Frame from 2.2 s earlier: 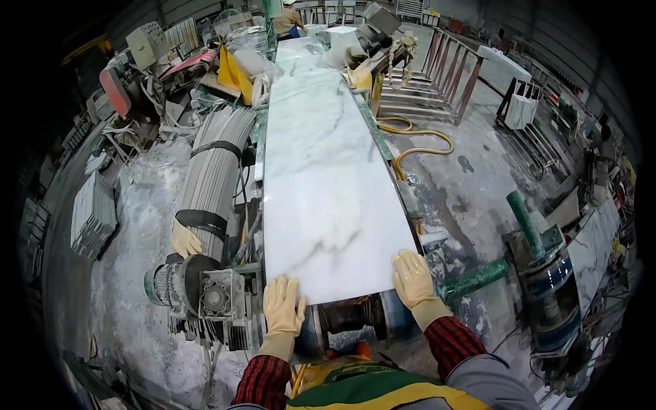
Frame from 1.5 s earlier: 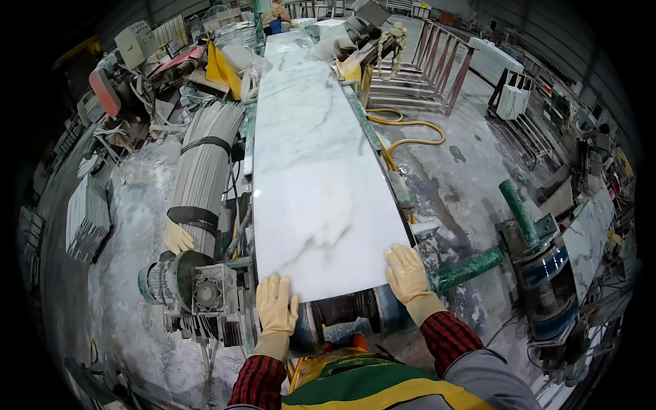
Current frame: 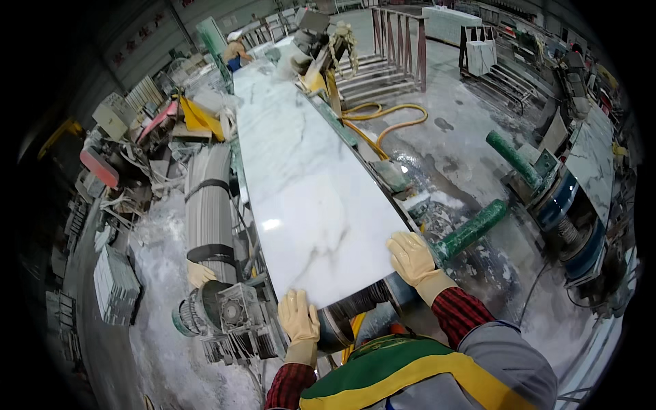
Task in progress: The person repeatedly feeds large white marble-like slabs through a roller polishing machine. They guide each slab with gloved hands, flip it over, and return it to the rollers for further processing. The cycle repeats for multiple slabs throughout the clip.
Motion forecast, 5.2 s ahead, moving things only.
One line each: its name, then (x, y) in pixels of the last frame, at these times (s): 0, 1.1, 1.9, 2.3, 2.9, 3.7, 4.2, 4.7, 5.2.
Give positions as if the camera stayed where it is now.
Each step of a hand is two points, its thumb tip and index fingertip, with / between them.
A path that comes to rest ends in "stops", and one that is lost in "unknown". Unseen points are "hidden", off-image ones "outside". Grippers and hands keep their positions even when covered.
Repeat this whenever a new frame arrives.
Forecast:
square white marble slab: (320, 228) (325, 236) (328, 242) (329, 243) (333, 243) (348, 263) (359, 282) (363, 273) (409, 274)
left hand: (312, 306)/(302, 291) (319, 313)/(304, 295) (322, 319)/(307, 301) (323, 321)/(307, 303) (324, 327)/(307, 308) (335, 335)/(326, 314) (311, 257)/(302, 235) (307, 233)/(286, 234) (306, 273)/(300, 276)
right hand: (395, 257)/(393, 243) (409, 274)/(407, 260) (412, 279)/(410, 263) (415, 281)/(413, 266) (377, 313)/(370, 312) (383, 313)/(380, 315) (396, 343)/(393, 346) (389, 334)/(384, 333) (437, 338)/(433, 330)

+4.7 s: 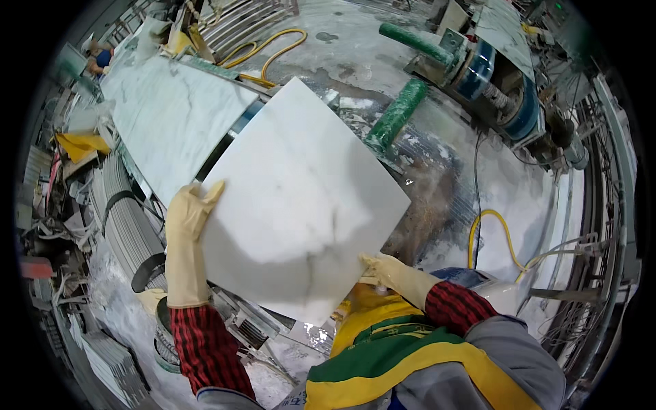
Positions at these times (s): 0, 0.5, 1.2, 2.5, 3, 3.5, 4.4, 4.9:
square white marble slab: (302, 203) (353, 179) (492, 128) (498, 95) (498, 88) (500, 83) (493, 88) (492, 87)
left hand: (222, 189)/(202, 203) (239, 231)/(235, 239) (420, 112)/(410, 128) (458, 68)/(450, 79) (451, 72)/(444, 83) (452, 70)/(449, 77) (464, 84)/(464, 98) (464, 83)/(465, 95)
right hand: (363, 254)/(356, 255) (414, 236)/(404, 229) (538, 152)/(531, 153) (533, 124)/(531, 117) (531, 128)/(523, 135) (535, 125)/(525, 126) (513, 130)/(505, 135) (512, 128)/(502, 134)

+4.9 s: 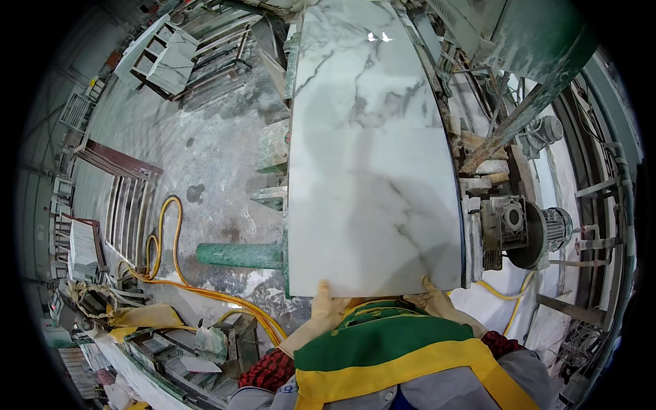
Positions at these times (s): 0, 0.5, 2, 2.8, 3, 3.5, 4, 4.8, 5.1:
square white marble slab: (373, 208) (374, 213) (354, 213) (350, 210) (348, 205) (372, 207) (426, 232) (397, 176) (384, 169)
left hand: (321, 280)/(336, 282) (323, 274)/(340, 275) (332, 236)/(327, 213) (330, 230)/(325, 211) (330, 228)/(325, 209) (345, 247)/(345, 223) (309, 258)/(314, 241) (330, 228)/(331, 207) (329, 224)/(331, 205)
right hand: (424, 277)/(414, 281) (427, 267)/(415, 274) (403, 235)/(406, 211) (432, 260)/(424, 243) (446, 248)/(443, 228) (415, 229)/(420, 207) (414, 224)/(420, 204) (414, 222)/(418, 201) (415, 218)/(418, 198)

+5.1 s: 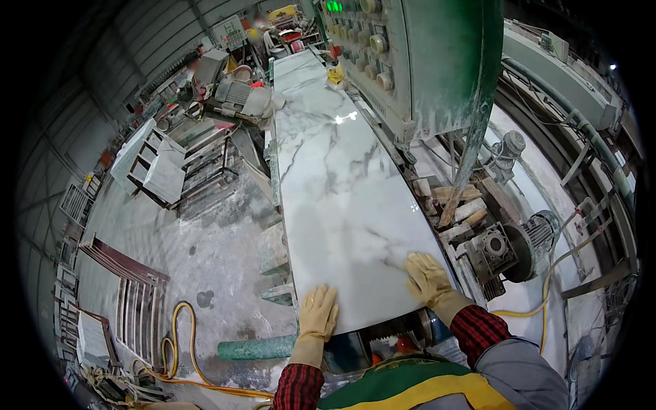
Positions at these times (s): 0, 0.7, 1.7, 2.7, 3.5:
square white marble slab: (355, 252) (355, 243) (333, 237) (359, 268) (327, 328)
left hand: (337, 306)/(334, 290) (335, 302)/(332, 286) (334, 297)/(331, 282) outside unknown
right hand: (410, 281)/(408, 263) (409, 275)/(407, 259) (411, 269)/(406, 252) (413, 266)/(412, 250) outside

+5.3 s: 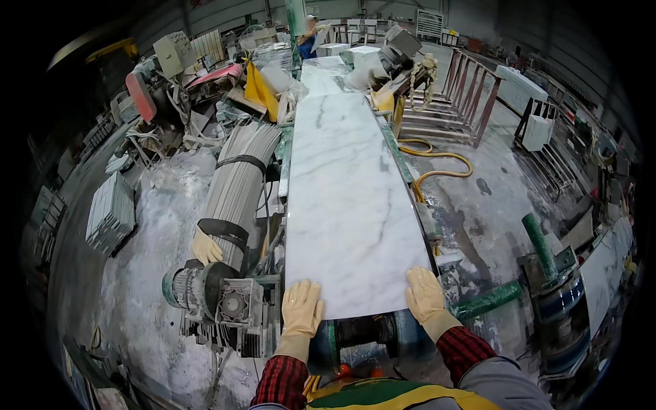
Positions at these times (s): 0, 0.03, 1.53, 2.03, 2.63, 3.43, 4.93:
long grey-veined white marble slab: (343, 195) (345, 195) (352, 199) (354, 200) (353, 203) (352, 207) (348, 211)
left hand: (320, 303)/(316, 286) (320, 302)/(316, 286) (319, 312)/(316, 295) (319, 314)/(316, 298) (320, 318)/(317, 301) (327, 311)/(323, 287) (321, 303)/(321, 285)
right hand: (411, 288)/(411, 273) (411, 288)/(411, 273) (411, 302)/(413, 285) (412, 305)/(414, 288) (412, 309)/(415, 291) (404, 302)/(409, 280) (408, 295)/(411, 275)

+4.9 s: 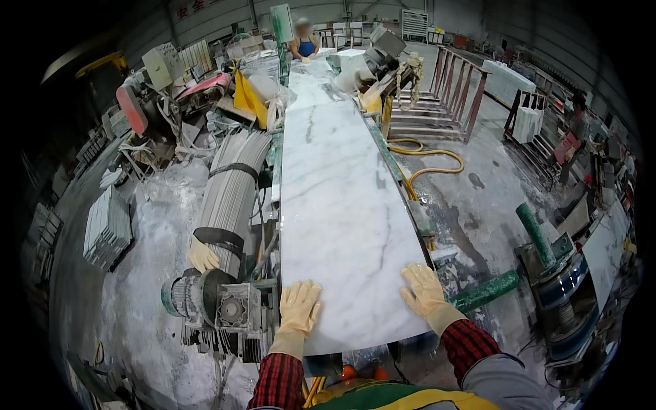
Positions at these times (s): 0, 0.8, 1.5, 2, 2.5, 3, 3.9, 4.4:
long grey-veined white marble slab: (339, 213) (343, 215) (345, 219) (344, 221) (345, 226) (347, 229) (348, 237) (358, 249)
left hand: (318, 304)/(317, 286) (314, 308)/(312, 291) (313, 312)/(310, 293) (314, 314)/(311, 297) (313, 317)/(311, 299) (314, 320)/(311, 302) (313, 323)/(310, 305) (312, 335)/(308, 318)
right hand: (404, 291)/(405, 271) (405, 296)/(406, 277) (407, 299)/(408, 281) (408, 300)/(409, 284) (414, 299)/(412, 288) (417, 301)/(413, 293) (420, 316)/(419, 305) (433, 359)/(433, 346)

